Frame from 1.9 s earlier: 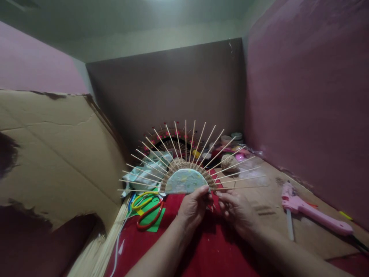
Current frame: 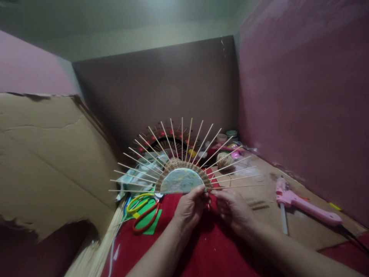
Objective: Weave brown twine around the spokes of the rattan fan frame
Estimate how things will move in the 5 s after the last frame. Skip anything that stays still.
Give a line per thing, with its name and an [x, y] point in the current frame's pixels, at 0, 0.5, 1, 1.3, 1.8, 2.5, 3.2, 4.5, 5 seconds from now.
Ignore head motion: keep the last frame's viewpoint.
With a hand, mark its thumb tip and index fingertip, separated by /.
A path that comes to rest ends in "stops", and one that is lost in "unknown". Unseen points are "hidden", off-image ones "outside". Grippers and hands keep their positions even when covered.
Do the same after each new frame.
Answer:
rattan fan frame with spokes: [182, 168] [183, 170] [183, 171] [183, 170] [181, 170] [177, 168] stops
pink hot glue gun: [299, 203] [299, 203] [299, 203] [299, 203] [299, 203] [299, 203] [299, 203] [292, 198] [292, 200]
brown twine strand: [212, 193] [213, 192] [214, 192] [214, 192] [212, 190] [217, 187] [238, 204] stops
left hand: [204, 186]/[205, 190] [206, 188]/[208, 193] [206, 189]/[208, 188] [206, 188]/[208, 188] [205, 188]/[206, 188] [201, 185]/[201, 185] stops
right hand: [212, 191]/[218, 200] [212, 191]/[215, 196] [212, 191]/[215, 195] [212, 191]/[214, 196] [211, 189]/[215, 195] [215, 186]/[219, 190] [249, 189]/[245, 186] [299, 205]/[292, 190] [298, 207]/[292, 191]

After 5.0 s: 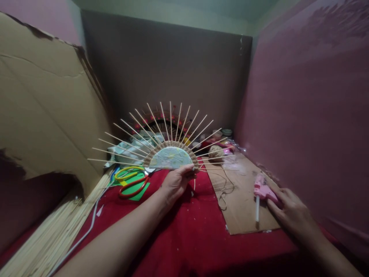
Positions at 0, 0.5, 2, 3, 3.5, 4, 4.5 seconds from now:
pink hot glue gun: [266, 192] [265, 191] [264, 193] [264, 192] [254, 187] [241, 179] [225, 170]

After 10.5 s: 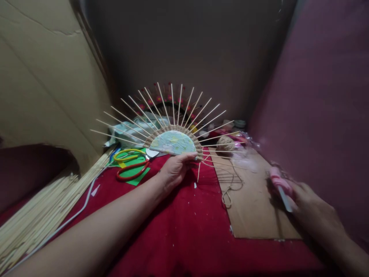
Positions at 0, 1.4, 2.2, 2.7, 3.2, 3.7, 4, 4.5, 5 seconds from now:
rattan fan frame with spokes: [174, 131] [179, 134] [178, 135] stops
brown twine strand: [232, 181] [215, 165] [210, 169] stops
left hand: [197, 155]/[197, 156] [203, 160]/[205, 161] stops

